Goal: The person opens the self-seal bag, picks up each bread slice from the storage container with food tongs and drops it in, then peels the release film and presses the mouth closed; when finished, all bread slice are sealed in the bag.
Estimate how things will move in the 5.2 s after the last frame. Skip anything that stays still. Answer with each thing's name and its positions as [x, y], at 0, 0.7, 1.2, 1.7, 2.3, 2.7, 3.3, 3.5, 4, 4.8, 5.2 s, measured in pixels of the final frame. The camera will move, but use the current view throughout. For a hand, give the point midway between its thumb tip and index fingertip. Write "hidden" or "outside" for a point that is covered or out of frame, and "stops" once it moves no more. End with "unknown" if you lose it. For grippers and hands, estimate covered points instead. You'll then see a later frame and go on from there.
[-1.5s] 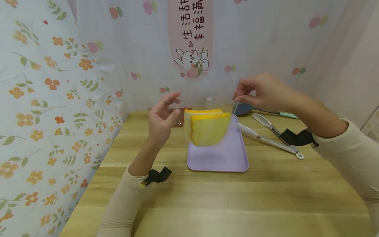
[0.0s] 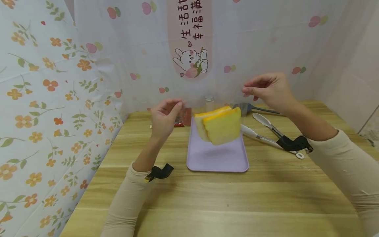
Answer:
clear self-seal bag with bread slices: [216, 122] [219, 125] [222, 129] [228, 132] [224, 126] [224, 125] [225, 125] [224, 126] [225, 122] [220, 119] [218, 121]
left hand: [184, 102] [184, 108] [184, 110] [186, 118] [185, 110] [185, 109] [186, 109] [186, 108] [191, 105] [188, 96] [190, 91]
right hand: [246, 88] [253, 93] [263, 91] [271, 91] [269, 91] [266, 90] [265, 90] [266, 92] [263, 91] [259, 89] [255, 93]

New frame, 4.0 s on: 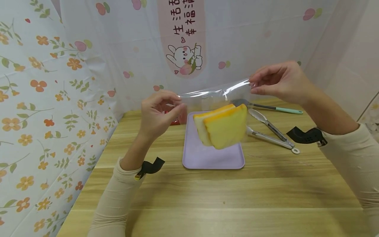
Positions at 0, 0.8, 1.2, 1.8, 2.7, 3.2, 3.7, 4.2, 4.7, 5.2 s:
clear self-seal bag with bread slices: [218, 120] [213, 117] [211, 119] [193, 128] [197, 131] [203, 130] [197, 130] [195, 128] [196, 128] [201, 123]
left hand: [183, 103] [180, 94] [182, 89] [192, 91] [193, 93] [194, 93] [189, 92] [180, 90] [176, 90] [171, 98]
right hand: [257, 88] [253, 86] [248, 89] [222, 98] [199, 106] [197, 103] [203, 105] [216, 103] [227, 102] [242, 90]

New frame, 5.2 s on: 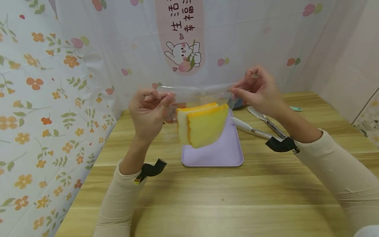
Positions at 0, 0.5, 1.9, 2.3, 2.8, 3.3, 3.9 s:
clear self-seal bag with bread slices: [200, 121] [200, 116] [186, 113] [174, 124] [162, 135] [156, 140] [159, 146]
left hand: [168, 96] [174, 98] [163, 111] [150, 121] [142, 127] [140, 131] [146, 138]
right hand: [240, 88] [234, 85] [212, 100] [199, 110] [185, 121] [178, 129] [180, 133]

